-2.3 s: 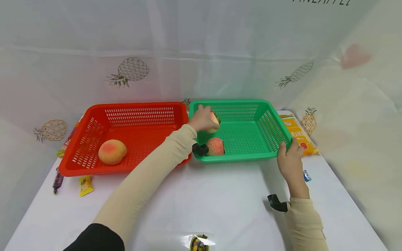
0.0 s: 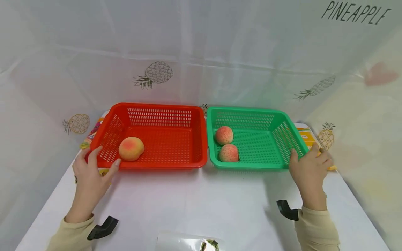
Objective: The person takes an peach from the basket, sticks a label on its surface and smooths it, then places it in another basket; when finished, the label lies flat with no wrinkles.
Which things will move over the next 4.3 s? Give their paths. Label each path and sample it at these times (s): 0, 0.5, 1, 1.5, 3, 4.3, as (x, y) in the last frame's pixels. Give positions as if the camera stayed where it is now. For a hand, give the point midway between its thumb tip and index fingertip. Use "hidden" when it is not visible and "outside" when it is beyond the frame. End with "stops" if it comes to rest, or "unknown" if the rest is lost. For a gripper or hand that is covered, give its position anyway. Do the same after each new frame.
large yellow-red peach: (131, 149) (131, 149) (131, 149) (130, 149) (196, 194) (195, 193)
round black and gold label: (209, 246) (209, 246) (209, 246) (209, 246) (209, 246) (204, 222)
clear label backing sheet: (189, 243) (189, 243) (189, 243) (189, 243) (189, 243) (192, 228)
left hand: (106, 156) (101, 156) (100, 156) (101, 156) (99, 155) (187, 241)
right hand: (308, 148) (182, 129) (128, 139) (127, 148) (197, 197) (208, 190)

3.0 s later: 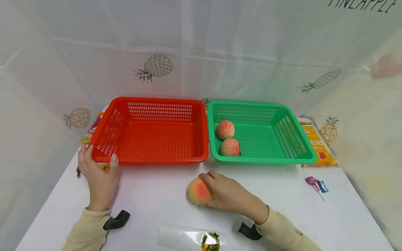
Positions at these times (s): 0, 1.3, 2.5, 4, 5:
round black and gold label: (210, 242) (209, 218) hidden (227, 186) (218, 177)
clear label backing sheet: (191, 238) (196, 225) (192, 215) (203, 230) (203, 230)
left hand: (99, 152) (194, 238) (201, 213) (210, 192) (212, 193)
right hand: (202, 194) (214, 186) (211, 207) (237, 191) (228, 184)

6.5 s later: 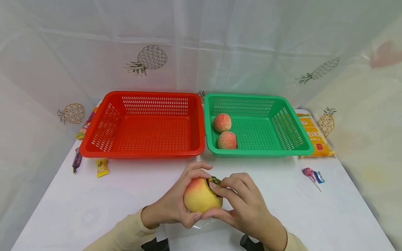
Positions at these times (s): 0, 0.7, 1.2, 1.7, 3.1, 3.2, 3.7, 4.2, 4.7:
large yellow-red peach: (203, 196) (204, 198) (206, 189) (205, 193) (202, 190) (201, 190) (204, 177) (243, 135) (254, 137)
round black and gold label: (214, 184) (215, 185) (219, 181) (215, 188) (210, 179) (210, 179) (211, 168) hidden hidden
left hand: (207, 199) (207, 198) (211, 201) (208, 205) (202, 194) (202, 194) (205, 179) (249, 134) (261, 136)
right hand: (208, 205) (215, 209) (212, 173) (215, 178) (214, 177) (214, 176) (288, 137) (311, 136) (311, 136)

